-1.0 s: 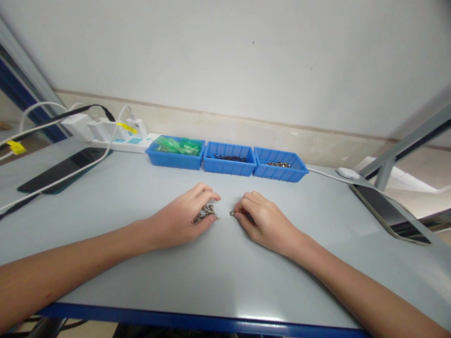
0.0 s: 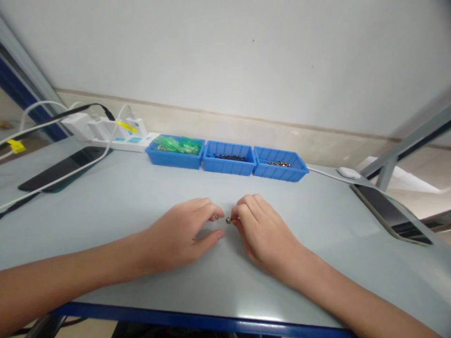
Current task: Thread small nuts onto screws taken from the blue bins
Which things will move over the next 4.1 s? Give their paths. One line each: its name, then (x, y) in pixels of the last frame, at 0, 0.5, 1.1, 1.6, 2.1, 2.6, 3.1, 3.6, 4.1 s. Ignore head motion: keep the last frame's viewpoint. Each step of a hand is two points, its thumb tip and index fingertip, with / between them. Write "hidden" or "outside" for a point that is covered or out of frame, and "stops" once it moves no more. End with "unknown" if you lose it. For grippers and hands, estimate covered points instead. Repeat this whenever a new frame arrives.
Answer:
small silver screw with nut: (229, 221) (224, 223) (224, 229) (225, 229) (225, 225) (225, 221) (226, 227) (225, 230) (227, 238)
left hand: (219, 229)/(222, 219) (219, 229)/(220, 229) (219, 233)/(220, 238) (222, 235)/(220, 239) (220, 231)/(222, 228) (221, 227)/(223, 224) (219, 230)/(223, 227) (219, 234)/(224, 231) (225, 232)/(224, 244)
right hand: (240, 219)/(234, 224) (231, 226)/(228, 224) (236, 232)/(228, 232) (233, 234)/(227, 233) (232, 229)/(233, 234) (232, 228)/(232, 228) (228, 240)/(234, 235) (228, 236)/(238, 248) (226, 243)/(244, 250)

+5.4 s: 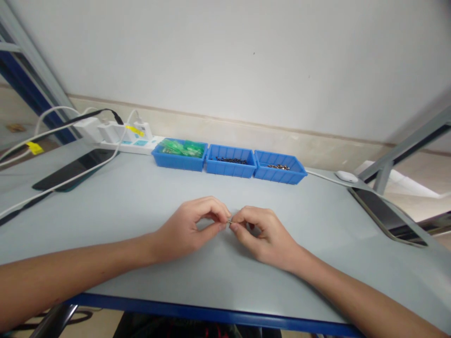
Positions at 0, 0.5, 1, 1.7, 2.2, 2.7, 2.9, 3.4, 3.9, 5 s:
small silver screw with nut: hidden hidden hidden hidden hidden hidden (198, 215) (221, 231) (225, 249) (229, 248)
left hand: (224, 224)/(227, 226) (226, 221)/(224, 228) (227, 232)/(228, 227) (223, 227)/(224, 221) (193, 208)/(192, 205) (207, 221)/(200, 219) (205, 221)/(199, 219) (221, 235)/(217, 235) (229, 273)/(224, 262) (227, 253)/(216, 270)
right hand: (233, 226)/(232, 236) (236, 227)/(234, 229) (236, 230)/(235, 236) (235, 226)/(234, 232) (295, 162)/(301, 157) (241, 209)/(246, 213) (240, 212)/(245, 216) (231, 235)/(229, 238) (235, 252)/(236, 261) (235, 249)/(240, 256)

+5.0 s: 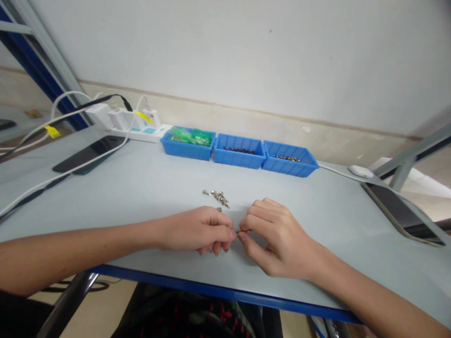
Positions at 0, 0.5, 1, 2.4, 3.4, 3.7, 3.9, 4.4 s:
small silver screw with nut: (236, 233) (234, 223) (235, 219) (234, 224) (235, 214) stops
left hand: (235, 238)/(224, 252) (230, 223)/(228, 239) (235, 222)/(229, 235) (233, 230)/(223, 244) (232, 220)/(232, 215) (230, 216)/(235, 212) (230, 215)/(233, 213) (230, 216)/(232, 215)
right hand: (243, 235)/(247, 241) (241, 228)/(240, 231) (242, 224)/(243, 227) (244, 230)/(244, 236) (245, 218)/(242, 221) stops

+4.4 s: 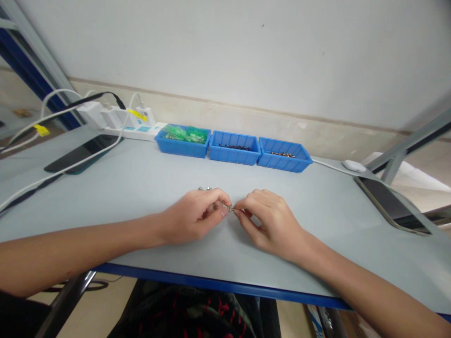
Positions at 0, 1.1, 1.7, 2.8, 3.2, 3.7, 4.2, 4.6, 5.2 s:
left hand: (225, 212)/(227, 211) (226, 214)/(227, 216) (225, 214)/(227, 219) (224, 219)/(228, 222) (225, 219)/(229, 220) (225, 213)/(226, 212) (227, 214)/(227, 213) (228, 213)/(226, 214) (226, 213)/(229, 211)
right hand: (239, 212)/(237, 216) (236, 218)/(234, 221) (236, 222)/(236, 228) (234, 226)/(238, 238) (234, 227)/(236, 235) (232, 218)/(235, 220) (234, 212)/(236, 217) (233, 214)/(234, 214) (236, 210)/(234, 211)

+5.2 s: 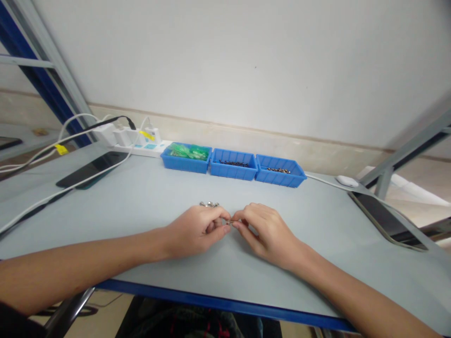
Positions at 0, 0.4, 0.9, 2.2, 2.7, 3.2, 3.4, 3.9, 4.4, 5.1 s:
small silver screw with nut: (230, 223) (230, 220) (270, 173) hidden hidden hidden hidden hidden hidden hidden
small silver screw with nut: (202, 204) (202, 204) hidden (201, 206) (220, 221) (226, 225) (227, 231) (231, 228) (311, 103) (215, 192)
left hand: (228, 228)/(230, 225) (227, 226)/(228, 225) (217, 203)/(218, 201) (199, 205)/(200, 206) (216, 225)/(218, 223) (220, 230)/(222, 226) (221, 234)/(225, 231) (223, 236)/(228, 228) (221, 233)/(229, 222) (215, 204)/(211, 211)
right hand: (237, 224)/(235, 225) (236, 226)/(232, 221) (272, 181)/(271, 179) (245, 211)/(249, 213) (237, 233)/(234, 220) (233, 234)/(231, 225) (234, 236)/(232, 232) (237, 232)/(234, 230) (309, 113)/(310, 116) (218, 191)/(221, 196)

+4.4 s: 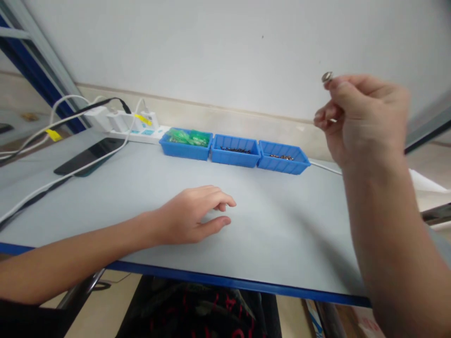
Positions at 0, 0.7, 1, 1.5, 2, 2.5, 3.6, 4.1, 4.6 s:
small silver screw with nut: (328, 79) (218, 179) (218, 180) (216, 184) (217, 195) hidden hidden (219, 192) (218, 189)
left hand: (225, 220)/(232, 209) (218, 191)/(214, 198) (217, 190)/(216, 185) (214, 187)/(214, 183) (216, 196)/(216, 194) (218, 198)/(216, 198) (218, 199)/(217, 200) (217, 194)/(216, 193) (217, 192)/(216, 190)
right hand: (323, 92)/(324, 96) (221, 179)/(224, 183) (220, 181)/(222, 185) (218, 184)/(222, 190) (216, 190)/(232, 207) (212, 192)/(236, 205) (210, 197)/(235, 205) (217, 186)/(229, 204) (222, 181)/(228, 202)

